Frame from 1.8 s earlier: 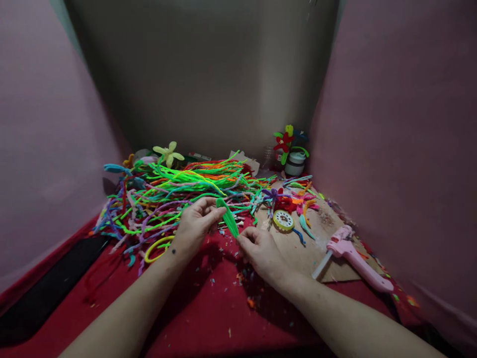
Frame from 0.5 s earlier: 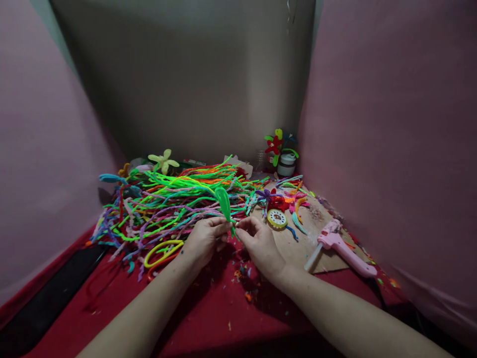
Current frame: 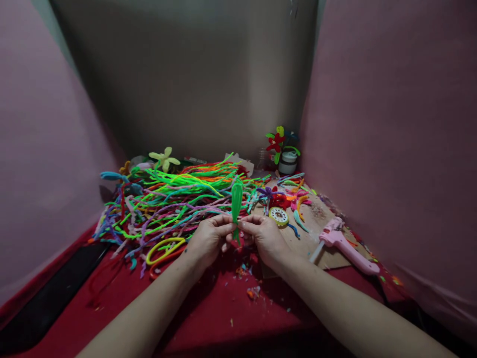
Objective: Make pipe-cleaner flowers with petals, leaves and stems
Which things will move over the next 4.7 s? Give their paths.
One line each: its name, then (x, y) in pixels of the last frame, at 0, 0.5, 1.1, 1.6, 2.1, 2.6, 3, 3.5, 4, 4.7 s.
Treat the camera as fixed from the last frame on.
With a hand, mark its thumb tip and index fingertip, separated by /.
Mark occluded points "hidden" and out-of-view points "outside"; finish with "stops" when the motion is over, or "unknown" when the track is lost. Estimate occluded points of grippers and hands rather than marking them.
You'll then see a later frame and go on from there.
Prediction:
green pipe-cleaner leaf: (236, 201) (243, 202) (244, 203) (247, 206) (242, 203) (243, 203) (238, 195) (249, 185) (249, 192) (245, 189)
purple pipe-cleaner flower: (266, 193) (266, 193) (266, 193) (266, 193) (267, 193) (269, 189) (277, 180) (264, 183) (263, 188) (264, 191)
yellow wire spool: (278, 216) (278, 216) (278, 216) (278, 216) (278, 216) (281, 217) (275, 215) (264, 222) (257, 228) (260, 231)
left hand: (239, 225)/(235, 225) (239, 226)/(238, 224) (242, 229)/(242, 232) (245, 231)/(240, 238) (242, 229)/(238, 231) (242, 229)/(238, 232) (245, 219)/(246, 225) (255, 211)/(256, 213) (253, 218)/(255, 220) (251, 220)/(253, 222)
right hand: (238, 223)/(242, 225) (235, 230)/(240, 224) (237, 225)/(237, 221) (237, 223)/(238, 224) (271, 206)/(271, 210) (273, 204)/(275, 207) (272, 199)/(275, 201) (255, 205)/(257, 203) (252, 209)/(252, 211) (253, 213)/(258, 210)

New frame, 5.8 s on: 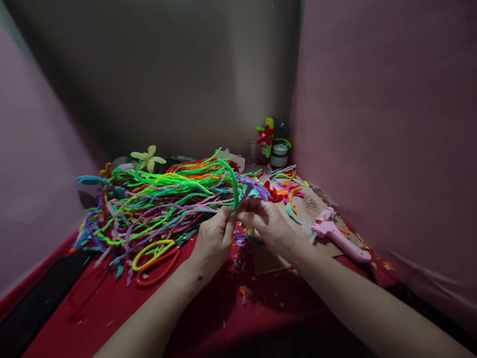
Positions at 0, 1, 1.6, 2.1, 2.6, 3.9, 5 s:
green pipe-cleaner leaf: (233, 181) (237, 190) (246, 195) (245, 195) (250, 198) (240, 188) (249, 173)
purple pipe-cleaner flower: (252, 185) (241, 181) (251, 183) (245, 180) (247, 182) (252, 185) (256, 176)
left hand: (237, 220)/(240, 222) (233, 216)/(233, 236) (238, 220)/(238, 213) (237, 217)/(237, 222) (240, 216)/(239, 226) (236, 218)/(237, 227) unknown
right hand: (237, 216)/(235, 215) (239, 221)/(236, 211) (241, 213)/(244, 209) (238, 215)/(234, 209) (239, 212)/(235, 208) (237, 217)/(237, 213) (243, 204)/(243, 203)

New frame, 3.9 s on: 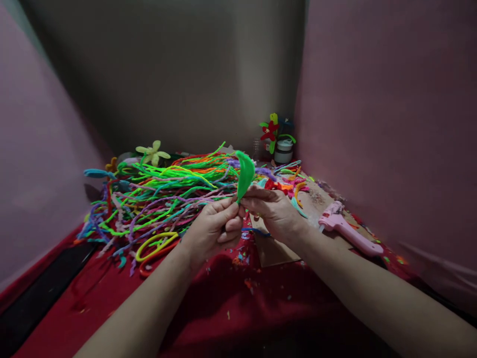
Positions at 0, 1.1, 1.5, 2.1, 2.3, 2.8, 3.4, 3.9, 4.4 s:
green pipe-cleaner leaf: (245, 174) (254, 159) (262, 159) (247, 169) (247, 170) (232, 169) (227, 169) (232, 172) (239, 173)
purple pipe-cleaner flower: (257, 171) (262, 162) (269, 163) (256, 169) (257, 169) (253, 174) (245, 169) (240, 167) (244, 175)
right hand: (242, 203)/(242, 199) (248, 191)/(248, 190) (252, 190)/(253, 189) (240, 198)/(240, 198) (243, 195)/(239, 196) (241, 202)/(239, 196) (234, 201)/(232, 195) (234, 199)/(233, 193) (233, 199)/(232, 198)

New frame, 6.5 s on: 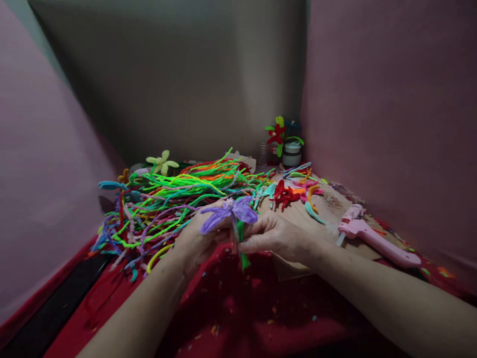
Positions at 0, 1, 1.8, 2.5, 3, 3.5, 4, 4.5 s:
green pipe-cleaner leaf: (240, 229) (267, 193) (271, 191) (265, 202) (243, 179) (236, 174) (244, 178) (244, 184)
purple pipe-cleaner flower: (230, 212) (262, 178) (256, 171) (267, 182) (264, 177) (265, 172) (265, 184) (263, 180)
right hand: (240, 250)/(232, 252) (249, 205)/(245, 207) (249, 211)/(248, 213) (246, 210)/(245, 205) (250, 207)/(248, 205) (251, 210)/(251, 207) (249, 213)/(250, 214) (249, 215)/(249, 208)

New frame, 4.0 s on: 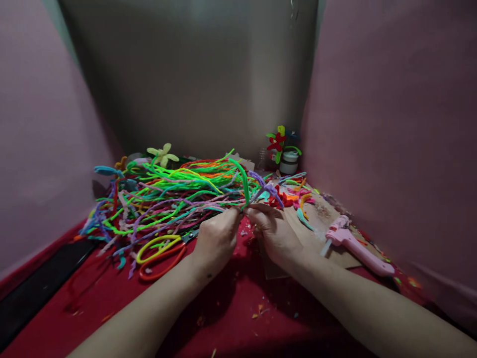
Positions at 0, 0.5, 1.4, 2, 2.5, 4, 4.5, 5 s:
green pipe-cleaner leaf: (244, 178) (243, 183) (246, 187) (250, 190) (251, 188) (270, 185) (279, 193) (272, 202)
purple pipe-cleaner flower: (263, 186) (262, 182) (261, 182) (262, 177) (261, 172) (259, 170) (265, 172) (267, 179)
left hand: (238, 219)/(242, 221) (246, 212)/(240, 228) (245, 213)/(245, 222) (244, 215)/(248, 222) (243, 213)/(247, 225) (245, 202)/(249, 205) (249, 208)/(251, 210) (241, 213)/(246, 216)
right hand: (245, 211)/(246, 212) (245, 213)/(245, 207) (247, 213)/(246, 213) (247, 216)/(246, 213) (245, 212)/(245, 213) (250, 202)/(249, 199) (252, 199)/(251, 200) (249, 202)/(248, 200)

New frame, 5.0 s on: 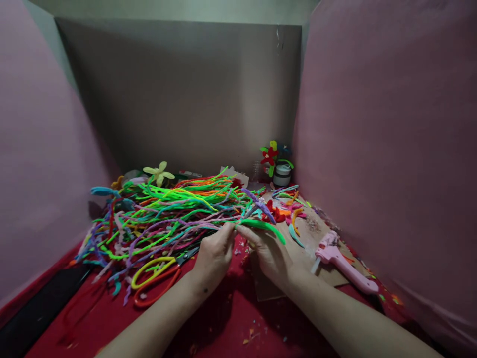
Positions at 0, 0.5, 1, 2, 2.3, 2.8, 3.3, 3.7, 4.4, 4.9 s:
green pipe-cleaner leaf: (262, 226) (251, 214) (222, 209) (225, 204) (224, 200) (225, 200) (237, 202) (240, 205) (244, 208) (251, 211)
purple pipe-cleaner flower: (258, 203) (257, 200) (252, 206) (254, 208) (249, 203) (248, 198) (253, 199) (255, 202) (249, 195) (249, 195)
left hand: (234, 235)/(239, 238) (240, 228)/(238, 239) (237, 233)/(238, 241) (237, 237)/(240, 247) (237, 234)/(232, 251) (238, 235)/(238, 240) (240, 236)/(239, 246) (234, 238)/(240, 241) (236, 231)/(232, 247) (238, 233)/(241, 243)

